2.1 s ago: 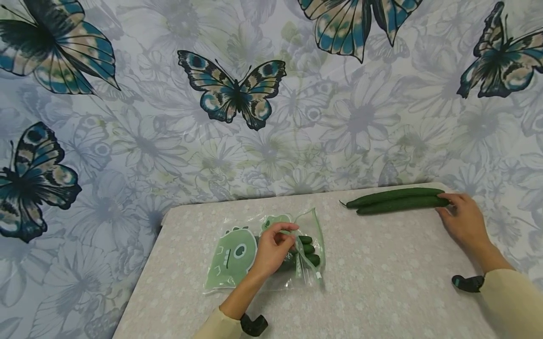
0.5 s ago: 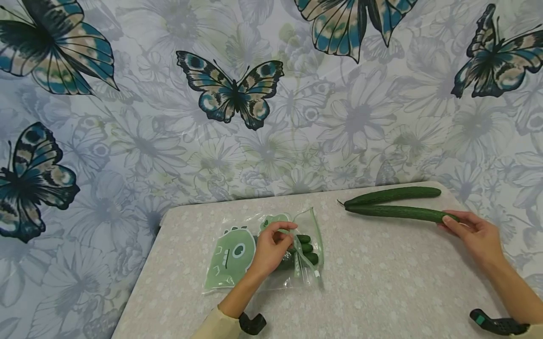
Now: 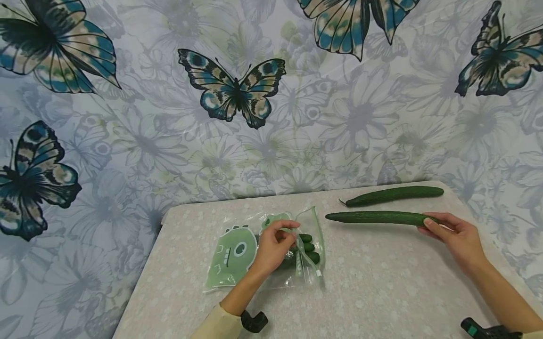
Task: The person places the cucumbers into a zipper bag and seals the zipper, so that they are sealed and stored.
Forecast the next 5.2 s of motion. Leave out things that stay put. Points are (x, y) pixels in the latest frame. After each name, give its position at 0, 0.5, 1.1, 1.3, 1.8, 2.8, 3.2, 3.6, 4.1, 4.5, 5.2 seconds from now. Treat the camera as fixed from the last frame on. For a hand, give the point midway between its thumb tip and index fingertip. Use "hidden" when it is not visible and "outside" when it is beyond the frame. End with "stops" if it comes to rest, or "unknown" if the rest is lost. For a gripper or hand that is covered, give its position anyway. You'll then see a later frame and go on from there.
long green cucumber: (383, 218) (362, 221) (333, 222) (324, 223) (313, 223) (304, 222) (305, 222) (307, 220) (304, 225) (303, 229) (305, 230)
right hand: (416, 220) (394, 220) (364, 219) (354, 220) (336, 220) (306, 219) (308, 219) (309, 221) (303, 226) (301, 228) (331, 220)

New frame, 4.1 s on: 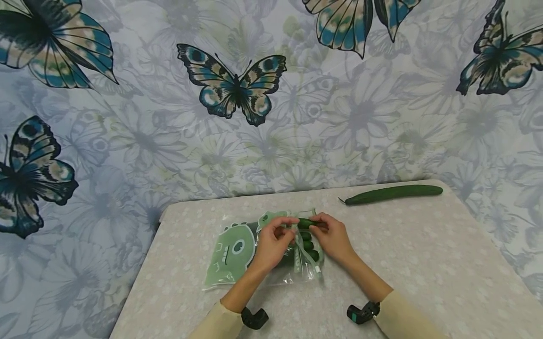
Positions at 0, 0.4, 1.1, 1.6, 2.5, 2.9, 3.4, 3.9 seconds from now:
long green cucumber: (394, 192) (394, 192) (394, 192) (394, 192) (394, 193) (397, 196) (398, 201) (395, 206)
right hand: (302, 224) (300, 226) (330, 219) (382, 204) (419, 192) (423, 198) (431, 206) (434, 211)

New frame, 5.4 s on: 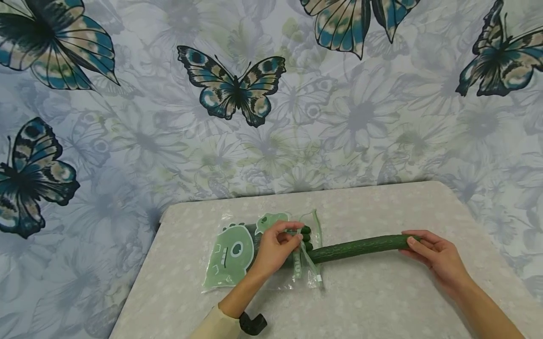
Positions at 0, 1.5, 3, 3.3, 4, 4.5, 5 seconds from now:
long green cucumber: (362, 247) (312, 256) (287, 265) (288, 267) (286, 269) hidden hidden
left hand: (296, 232) (298, 233) (299, 236) (302, 239) (301, 238) (304, 241) (313, 249)
right hand: (398, 238) (319, 252) (311, 265) (308, 271) (307, 269) (310, 266) (333, 267)

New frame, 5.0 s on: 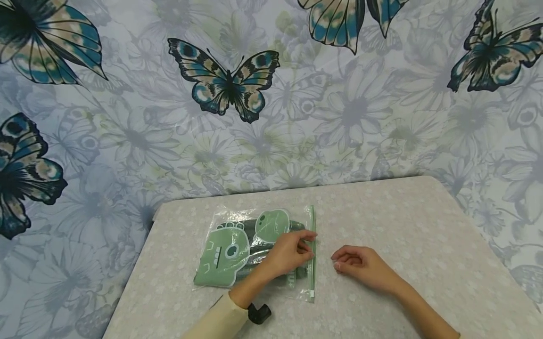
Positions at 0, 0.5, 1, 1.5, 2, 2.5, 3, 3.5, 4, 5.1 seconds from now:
left hand: (308, 244) (297, 247) (284, 292) (286, 290) (285, 287) (290, 289) (295, 286) (293, 285) (292, 282) (293, 275)
right hand: (327, 262) (313, 282) (304, 293) (302, 298) (298, 294) (300, 286) (301, 285) (309, 283) (308, 271) (309, 252)

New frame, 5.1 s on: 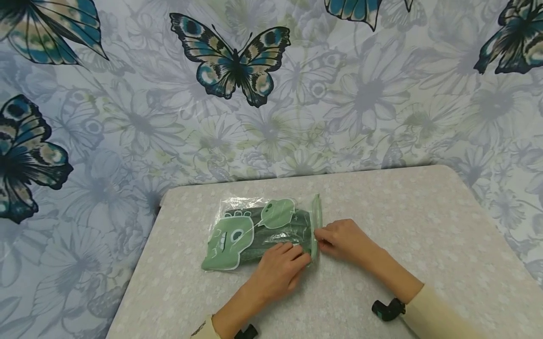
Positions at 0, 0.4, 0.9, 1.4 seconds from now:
left hand: (299, 263) (299, 263) (296, 256) (306, 253)
right hand: (316, 241) (315, 230) (315, 233) (323, 227)

